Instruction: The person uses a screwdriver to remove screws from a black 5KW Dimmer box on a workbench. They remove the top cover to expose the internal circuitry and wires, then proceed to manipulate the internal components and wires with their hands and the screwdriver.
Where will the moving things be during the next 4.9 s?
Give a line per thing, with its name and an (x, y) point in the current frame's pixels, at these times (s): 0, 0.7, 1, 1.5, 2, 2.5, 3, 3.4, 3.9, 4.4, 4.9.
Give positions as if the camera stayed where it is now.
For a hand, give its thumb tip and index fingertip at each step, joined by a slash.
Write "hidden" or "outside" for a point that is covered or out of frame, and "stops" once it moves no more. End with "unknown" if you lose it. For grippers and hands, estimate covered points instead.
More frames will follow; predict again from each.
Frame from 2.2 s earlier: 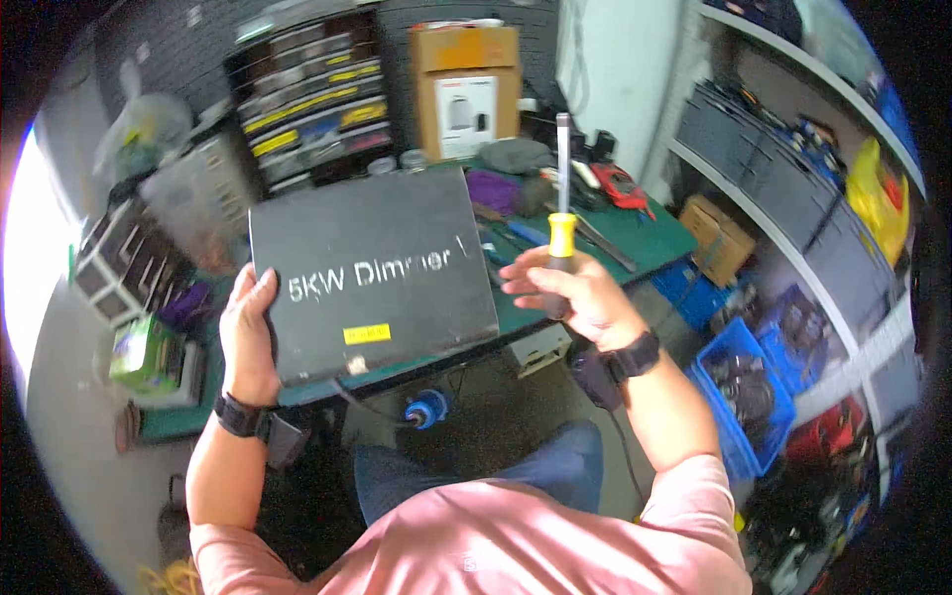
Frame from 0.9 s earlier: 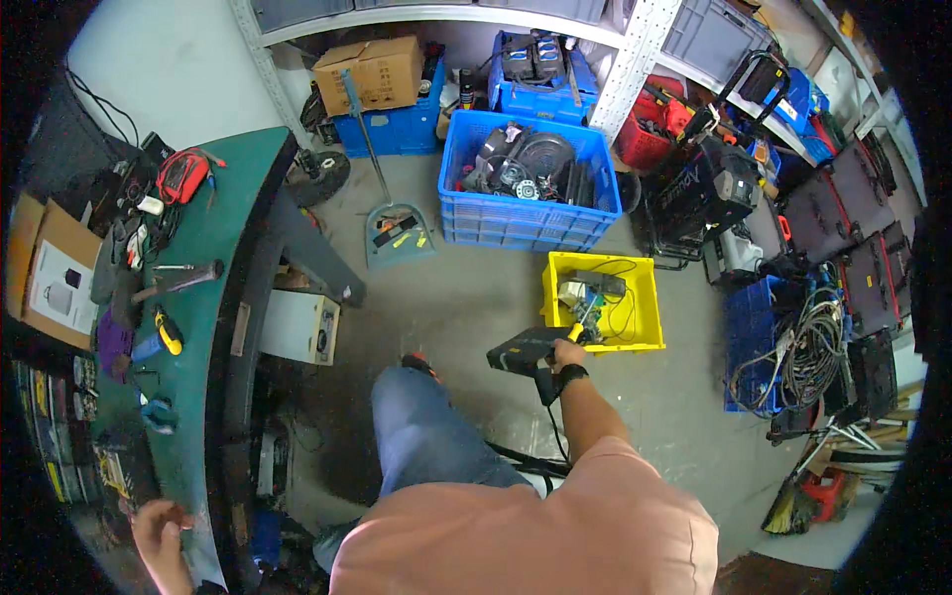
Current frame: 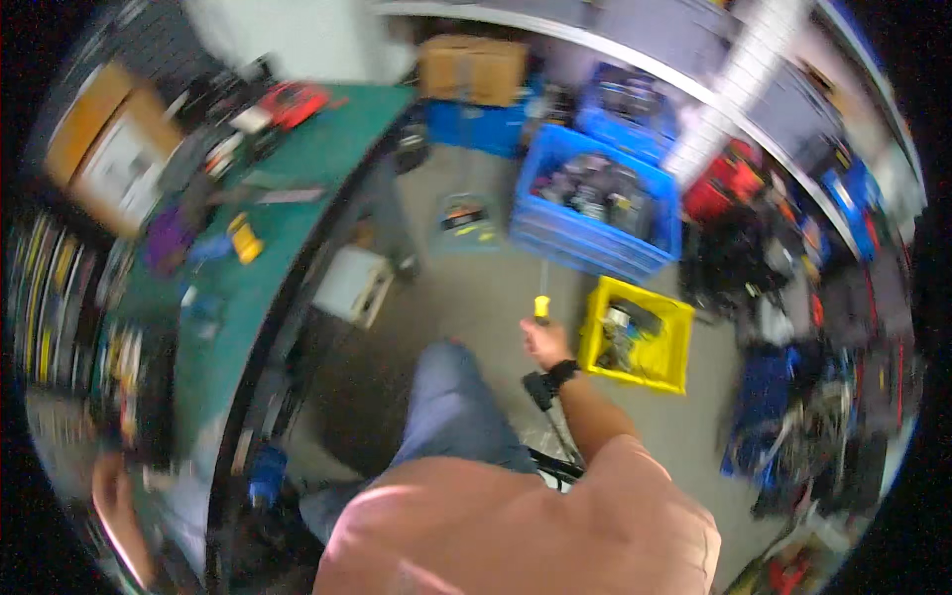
yellow and black screwdriver: (541, 306) (249, 356) (228, 349) (231, 346) (229, 348) (207, 353) (215, 356) (207, 355) (214, 353) (213, 339) (189, 358)
open black dimmer box with circuitry: (137, 394) (137, 394) (137, 394) (135, 385) (147, 380) (153, 373) stops
left hand: (121, 473)/(117, 458) (117, 428)/(98, 413) (110, 412)/(97, 406) (107, 361)/(98, 351) (135, 297)/(123, 292) (133, 293)/(123, 305) (134, 296)/(132, 317) (133, 296)/(129, 315) (134, 295)/(130, 312) (134, 293)/(132, 315) (99, 362)/(94, 359)
right hand: (526, 321)/(529, 325) (273, 377)/(273, 353) (246, 365)/(252, 349) (249, 364)/(252, 342) (250, 365)/(248, 338) (232, 369)/(222, 334) (236, 351)/(234, 352) (225, 357)/(225, 364) (231, 364)/(230, 357) (234, 318)/(234, 317) (224, 369)/(198, 346)

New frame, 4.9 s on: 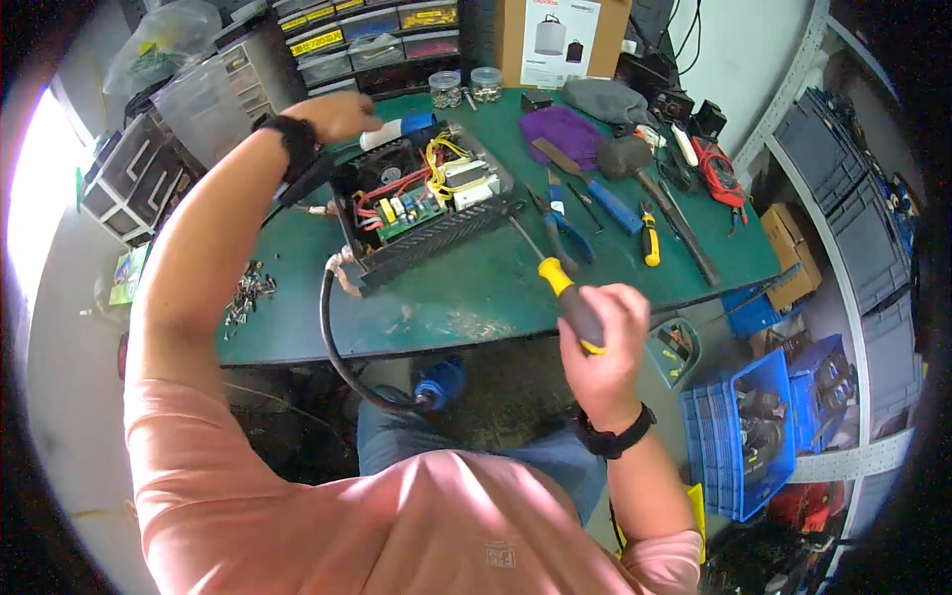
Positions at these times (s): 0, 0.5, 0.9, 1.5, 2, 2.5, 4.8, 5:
yellow and black screwdriver: (553, 275) (567, 268) (567, 272) (573, 274) (572, 270) stops
left hand: (378, 128)/(363, 115) (351, 184)/(333, 178) (344, 181)/(333, 177) (324, 158)/(317, 185) (322, 166)/(321, 188) (343, 181)/(337, 183) (442, 168)/(454, 160) (508, 211)/(512, 204)
right hand: (570, 319)/(592, 289) (602, 304)/(619, 279) (605, 302)/(620, 278) (605, 304)/(633, 280) (608, 302)/(628, 280) (599, 314)/(626, 285) stops

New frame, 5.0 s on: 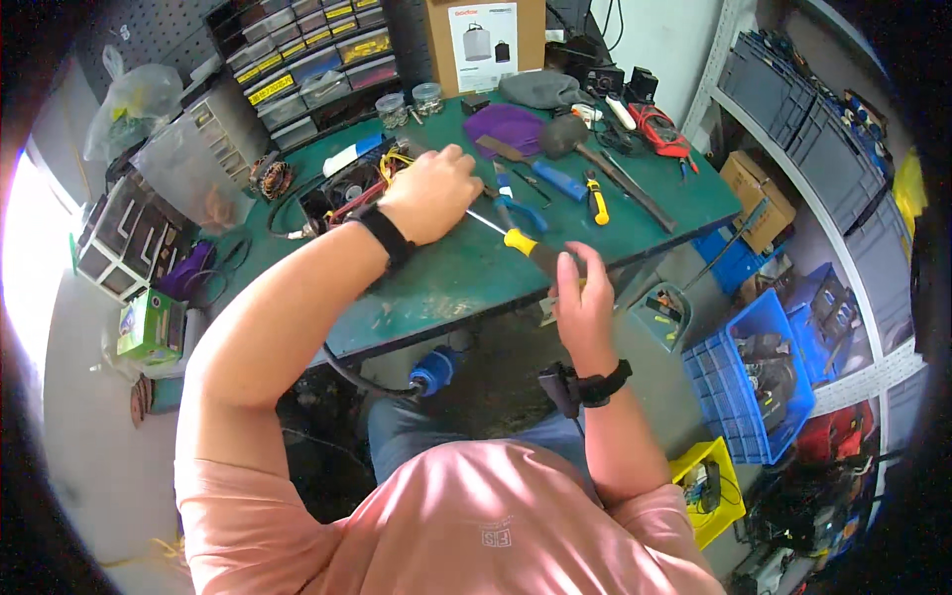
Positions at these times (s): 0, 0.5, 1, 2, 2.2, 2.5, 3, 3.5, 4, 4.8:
left hand: (459, 201)/(462, 195) (475, 214)/(469, 209) stops
right hand: (557, 266)/(575, 244) (557, 268)/(576, 241) (561, 266)/(579, 241) (566, 261)/(580, 238) (566, 263)/(585, 237) (563, 265)/(583, 240) (566, 259)/(584, 235) (565, 261)/(587, 234) (572, 258)/(593, 231) (578, 252)/(596, 226)

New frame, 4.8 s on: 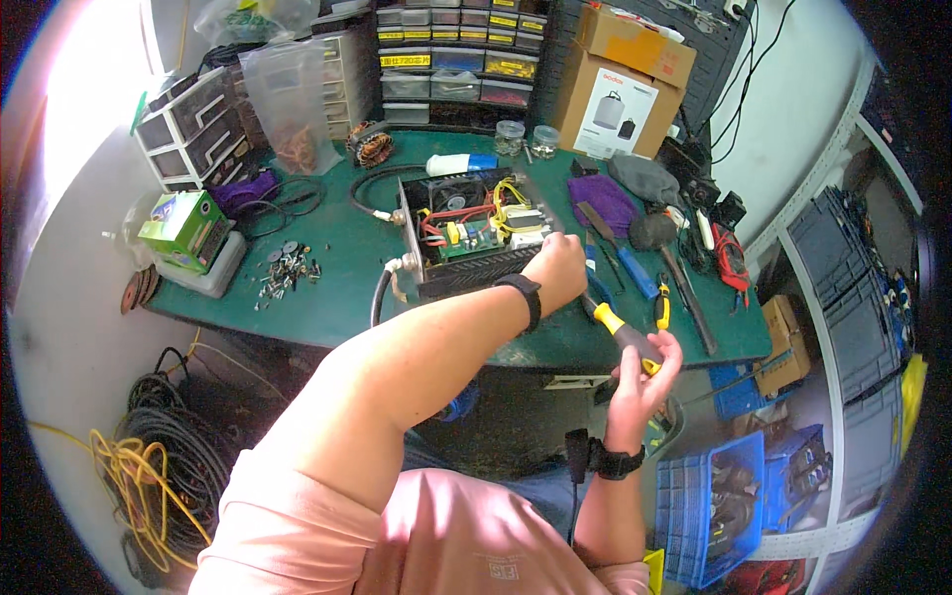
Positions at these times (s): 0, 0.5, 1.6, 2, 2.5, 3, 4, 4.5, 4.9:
yellow and black screwdriver: (608, 318) (607, 319) (624, 339) (630, 343) (629, 345) (633, 349) (638, 359) (644, 378) (656, 388)
left hand: (561, 277)/(555, 268) (561, 277)/(555, 268) (545, 274)/(537, 261) (545, 275)/(535, 266) (547, 274)/(536, 262) (544, 273)/(538, 261) (528, 248)/(515, 244) (302, 249)/(297, 244) (309, 254)/(304, 249)
right hand: (639, 347)/(662, 330) (639, 348)/(651, 333) (647, 378)/(661, 364) (651, 382)/(664, 369) (656, 380)/(669, 365) (655, 386)/(667, 373) (662, 394)/(674, 382) (678, 409)/(663, 401) (673, 429)/(654, 411)

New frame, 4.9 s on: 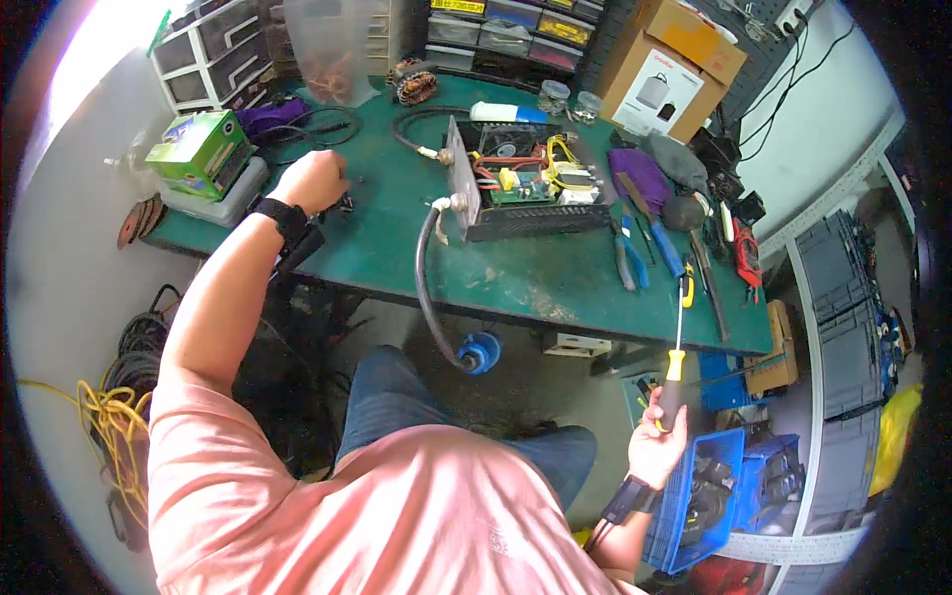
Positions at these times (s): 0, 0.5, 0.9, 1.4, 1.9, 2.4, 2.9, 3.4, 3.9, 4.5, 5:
yellow and black screwdriver: (675, 364) (668, 367) (667, 370) (663, 370) (654, 371) (659, 389) (653, 389) (646, 395) (615, 383) (637, 326) (635, 318)
open black dimmer box with circuitry: (527, 178) (527, 178) (527, 178) (527, 178) (527, 178) (529, 181) (518, 181) (489, 181) (461, 218) (517, 230) (521, 227)
left hand: (341, 186)/(334, 181) (324, 182)/(325, 178) (325, 182)/(328, 181) (317, 180)/(317, 175) (349, 152)/(334, 147) (479, 168)/(442, 176) (457, 167)/(442, 173) (424, 154)/(420, 154) (428, 157)/(436, 150) (542, 161)/(548, 130) (557, 286)/(582, 230)
right hand: (687, 406)/(671, 386) (680, 410)/(666, 388) (679, 413)/(668, 390) (674, 411)/(661, 390) (667, 413)/(659, 391) (668, 430)/(660, 406) (662, 433)/(654, 409) (657, 436)/(648, 411) (634, 418)/(629, 395) (646, 362)/(649, 345) (647, 351)/(649, 335)

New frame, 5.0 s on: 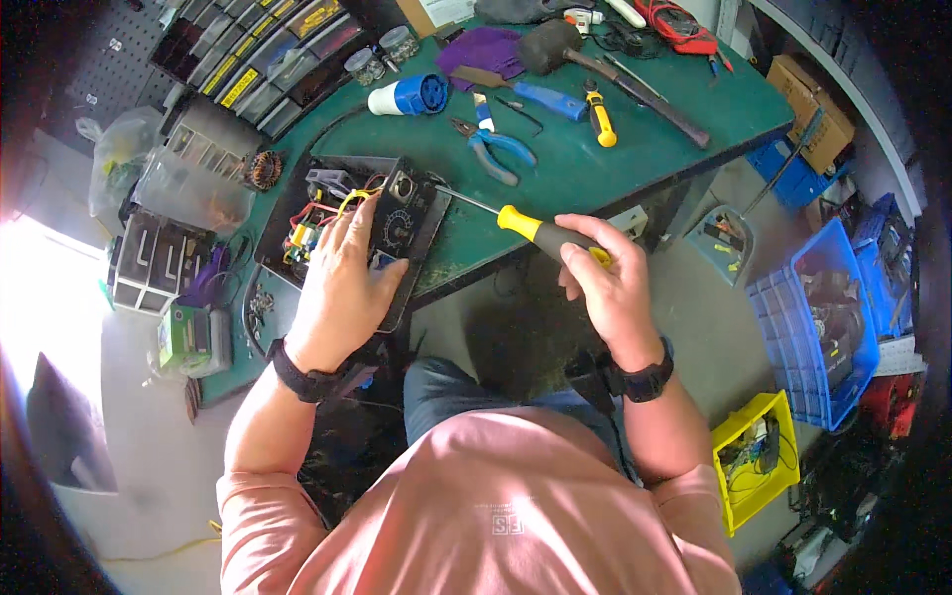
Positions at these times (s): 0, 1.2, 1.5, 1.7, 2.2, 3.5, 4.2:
yellow and black screwdriver: (519, 223) (520, 227) (518, 222) (524, 214) (537, 214) (518, 203) (527, 204)
left hand: (391, 265)/(368, 199) (362, 270)/(356, 234) (362, 276)/(354, 238) (362, 277)/(358, 238) (374, 266)/(367, 236) (348, 244)/(340, 216) (369, 267)/(362, 238)
right hand: (564, 250)/(559, 226) (566, 260)/(562, 233) (567, 243)/(562, 222) (582, 213)/(573, 204) (587, 202)/(579, 233) (564, 188)/(562, 212) (581, 201)/(587, 191)

